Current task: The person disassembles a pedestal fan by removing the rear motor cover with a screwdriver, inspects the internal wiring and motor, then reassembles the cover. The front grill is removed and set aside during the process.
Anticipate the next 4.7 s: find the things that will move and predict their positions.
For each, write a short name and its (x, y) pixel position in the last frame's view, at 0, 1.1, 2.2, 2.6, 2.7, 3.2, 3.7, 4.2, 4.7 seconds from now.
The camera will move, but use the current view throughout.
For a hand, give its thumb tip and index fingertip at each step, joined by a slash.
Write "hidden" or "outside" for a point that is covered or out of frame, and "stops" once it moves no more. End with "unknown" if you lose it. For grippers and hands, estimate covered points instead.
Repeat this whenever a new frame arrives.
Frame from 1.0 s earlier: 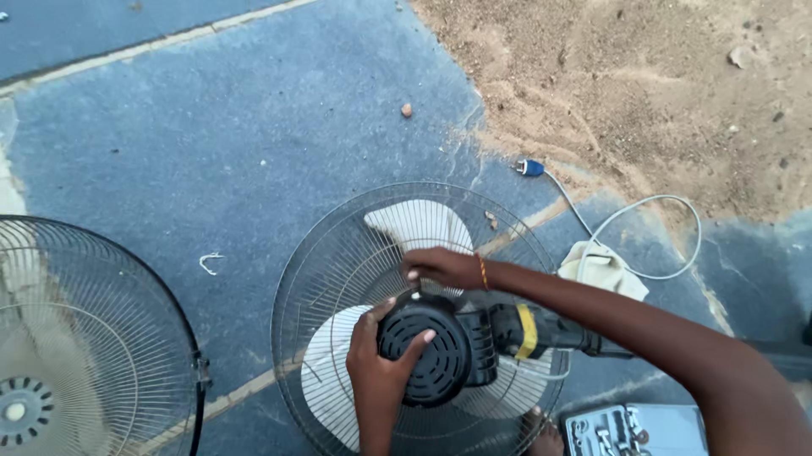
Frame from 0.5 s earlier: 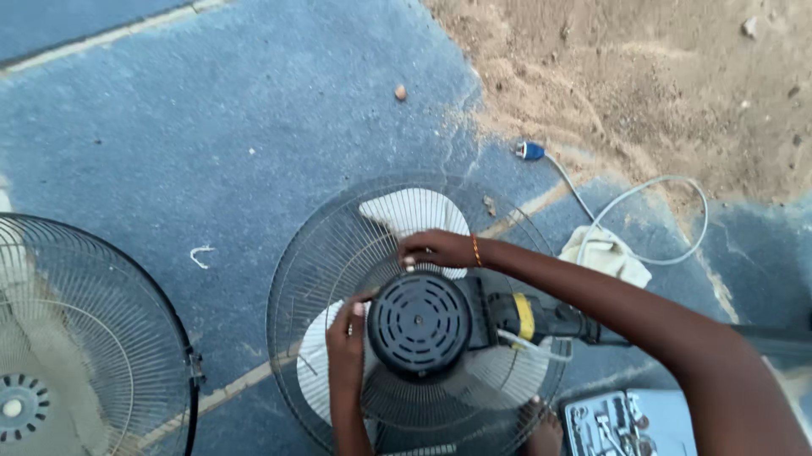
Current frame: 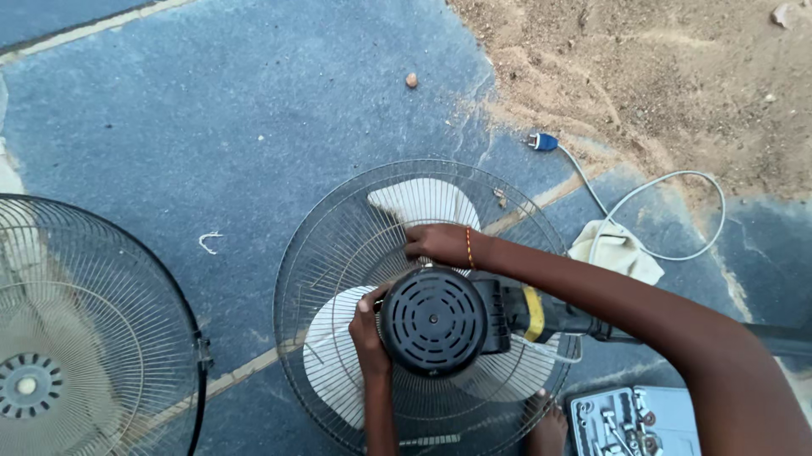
thin dark pull cord: hidden (460, 299) (461, 305) (463, 301) (455, 294) (459, 291) (454, 277) (447, 269) (443, 261)
left hand: (361, 303)/(384, 289) (404, 307)/(414, 298) (408, 309)/(419, 302) (407, 308)/(418, 300) (407, 308)/(418, 300) (408, 305)/(419, 298) stops
right hand: (421, 258)/(416, 258) (453, 282)/(443, 274) (447, 279)/(432, 269) (444, 277)/(435, 268) (441, 278)/(435, 267) (435, 271)/(429, 260) (435, 243)/(431, 235) (430, 239)/(431, 231) (428, 226)/(430, 219)

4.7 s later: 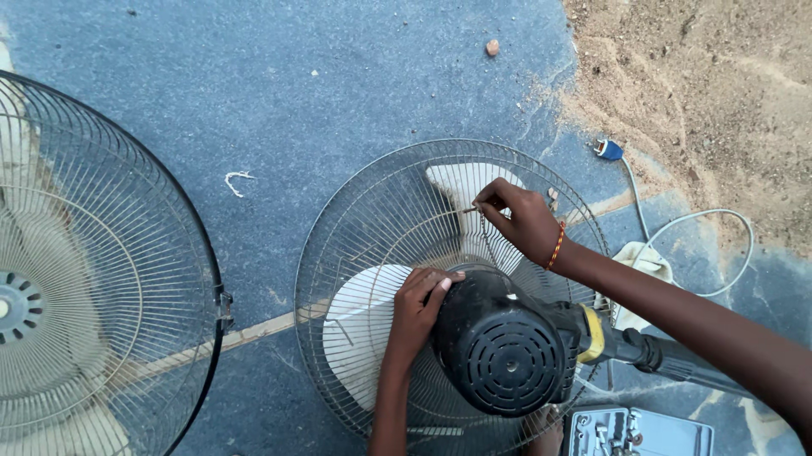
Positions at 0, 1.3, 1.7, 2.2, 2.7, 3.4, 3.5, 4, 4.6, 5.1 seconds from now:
black motor cover: (501, 342) (501, 342) (501, 342) (493, 319) (512, 318) (535, 301) (540, 301) (579, 315) (608, 322) (594, 334)
thin dark pull cord: (488, 247) (563, 272) (571, 276) (566, 258) (541, 239) (506, 213) (516, 214) (546, 223) (609, 254) (615, 255)
left hand: (446, 281)/(459, 277) (510, 308)/(498, 265) (485, 323)/(473, 270) (480, 364)/(420, 272) (483, 361)/(445, 278) (498, 349)/(465, 262) (503, 348)/(469, 261) (529, 357)/(513, 288) (545, 361)/(474, 266) (451, 291)/(448, 257)
right hand: (479, 206)/(483, 199) (607, 276)/(597, 265) (609, 267)/(602, 259) (597, 229)/(590, 225) (570, 208)/(562, 205) (522, 205)/(515, 208) (525, 204)/(519, 206) (568, 221)/(551, 219) (641, 249)/(613, 237) (646, 263)/(622, 247)

